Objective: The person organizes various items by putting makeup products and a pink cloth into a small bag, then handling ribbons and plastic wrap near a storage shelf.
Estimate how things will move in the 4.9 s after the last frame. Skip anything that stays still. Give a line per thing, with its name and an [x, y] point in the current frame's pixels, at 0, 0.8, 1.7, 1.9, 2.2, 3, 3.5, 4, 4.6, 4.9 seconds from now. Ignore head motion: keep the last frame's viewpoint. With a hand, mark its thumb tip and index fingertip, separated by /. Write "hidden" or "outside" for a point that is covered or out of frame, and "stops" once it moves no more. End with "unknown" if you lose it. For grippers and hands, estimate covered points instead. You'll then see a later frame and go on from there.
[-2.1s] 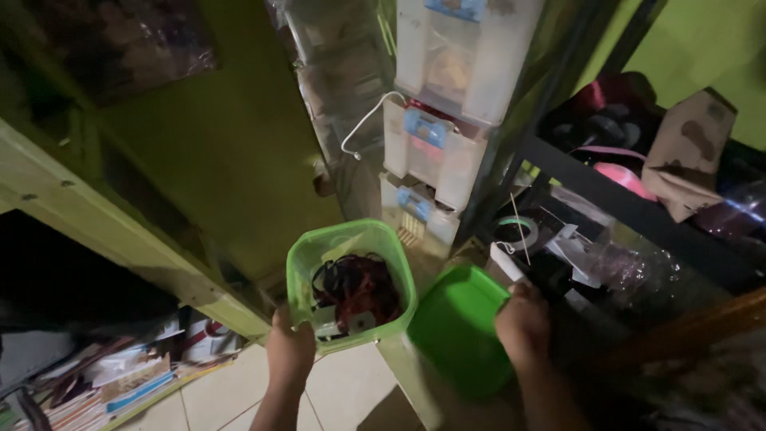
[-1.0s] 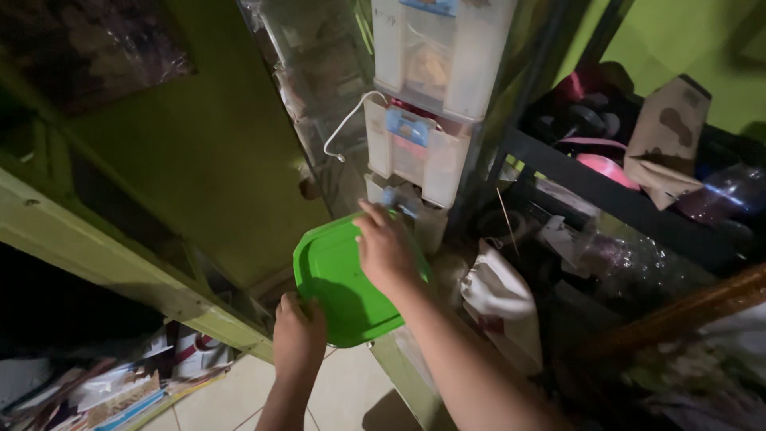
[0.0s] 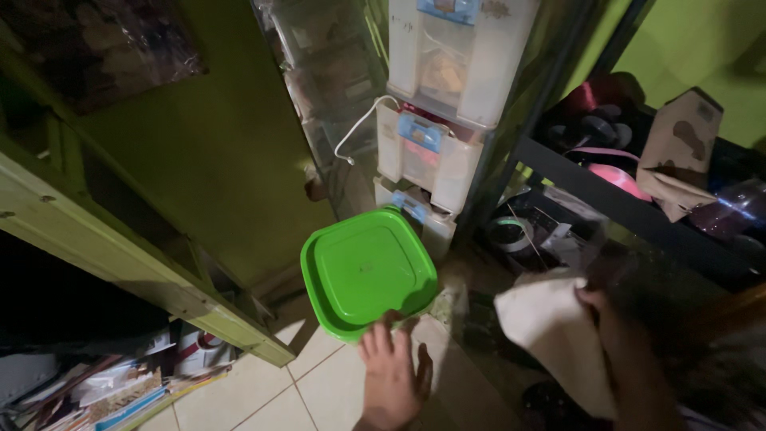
translucent plastic tub with green rim: [370, 280] [370, 280] [370, 280] [370, 280] [370, 280] [386, 317] [418, 355] [486, 353] hidden hidden
green square lid: [367, 272] [367, 272] [367, 272] [367, 272] [367, 272] [393, 309] [429, 343] [509, 349] stops
cream drawstring cloth bag: [555, 335] [529, 355] [519, 369] [519, 379] [513, 386] [552, 349] [560, 307] [549, 266] [495, 310] [481, 246]
dark green patterned packet: hidden hidden [486, 326] [486, 336] [491, 332] [544, 273] [605, 232] [627, 190] [516, 248] [508, 145]
translucent drawer with blue handle: [415, 217] [415, 217] [415, 217] [415, 217] [415, 217] [415, 217] [415, 217] [415, 217] [389, 233] [368, 271]
left hand: [422, 352]/[409, 320] [417, 364]/[413, 334] [360, 362]/[346, 327] [369, 365]/[350, 327] [405, 383]/[396, 342] [335, 346]/[320, 325] [357, 351]/[354, 334] [398, 325]/[410, 315] [390, 224]/[398, 232] [364, 262]/[373, 267]
right hand: [569, 312]/[568, 307] [564, 290]/[547, 275] [502, 355]/[504, 313] [503, 366]/[505, 331] [493, 365]/[508, 329] [558, 309]/[569, 282] [604, 271]/[634, 265] [606, 229]/[668, 224] [527, 268]/[557, 242] [519, 176]/[535, 150]

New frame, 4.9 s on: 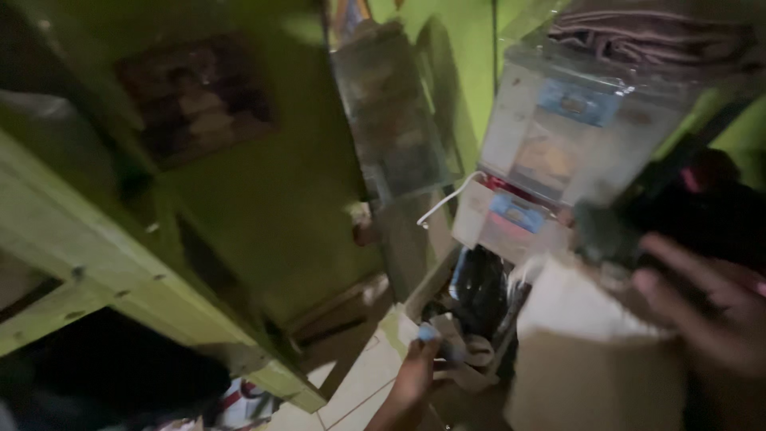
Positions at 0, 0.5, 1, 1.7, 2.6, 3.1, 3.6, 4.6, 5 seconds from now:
cream drawstring cloth bag: [592, 353] [431, 311] [458, 281] [486, 262] hidden hidden hidden hidden hidden
dark green patterned packet: [616, 242] [472, 277] [489, 267] hidden hidden hidden hidden hidden hidden
translucent drawer with blue handle: [440, 350] [437, 353] [437, 353] [455, 301] [486, 277] [495, 266] [498, 264] [497, 255] [497, 255]
left hand: [435, 338]/[441, 341] [414, 316]/[405, 295] [490, 335]/[479, 291] [447, 298]/[417, 273] [496, 244]/[486, 247] [496, 241]/[474, 239] [502, 232]/[480, 229] [492, 259]/[482, 232] [579, 304]/[538, 286]
right hand: [636, 281]/[646, 249] [461, 309]/[483, 286] [495, 306]/[501, 289] [478, 316]/[491, 286] [527, 298]/[557, 302] [547, 286]/[572, 293] [547, 280]/[555, 283] [620, 359]/[616, 361] outside

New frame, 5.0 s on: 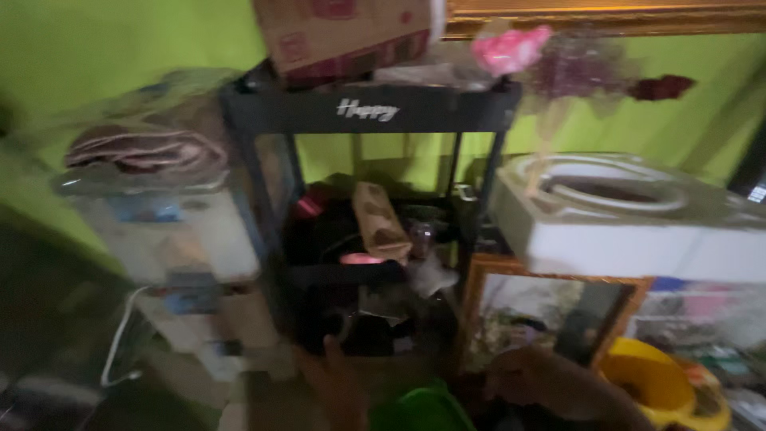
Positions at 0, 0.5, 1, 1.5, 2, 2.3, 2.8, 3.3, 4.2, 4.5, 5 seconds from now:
green square lid: [419, 414] [419, 414] [419, 414] [419, 414] outside outside outside outside stops
white artificial flower on a stick: [431, 278] outside [643, 54] [580, 197] stops
crumpled clear plastic wrap: hidden hidden hidden [414, 297] [414, 297] [414, 297] [404, 306] [361, 423] outside [637, 418] hidden
left hand: [326, 335]/[296, 344] [487, 303]/[443, 270] [632, 290]/[615, 234] [473, 309]/[443, 291] outside outside outside outside outside outside outside
right hand: [504, 391]/[497, 394] [755, 136]/[726, 148] [622, 140]/[610, 148] [647, 201]/[646, 199] [423, 429]/[428, 405] [396, 343]/[401, 315] [386, 382]/[405, 346] outside [506, 383]/[482, 376] [533, 400]/[515, 385] [572, 408]/[566, 385]

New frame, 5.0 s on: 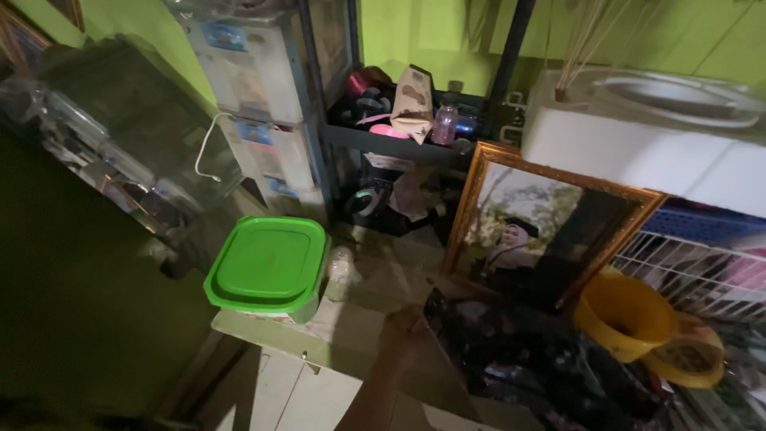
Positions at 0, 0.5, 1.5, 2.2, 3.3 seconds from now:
gold-framed portrait photo: [545, 237] [545, 237] [545, 237] [545, 237] [538, 253]
left hand: [425, 320]/[415, 309] [407, 335]/[398, 329] [398, 268]/[389, 261] [404, 296]/[398, 313] [469, 190]/[471, 191]
right hand: [532, 293]/[537, 279] [440, 342]/[435, 324] [404, 272]/[403, 270] [417, 310]/[432, 313] [651, 199]/[627, 206]

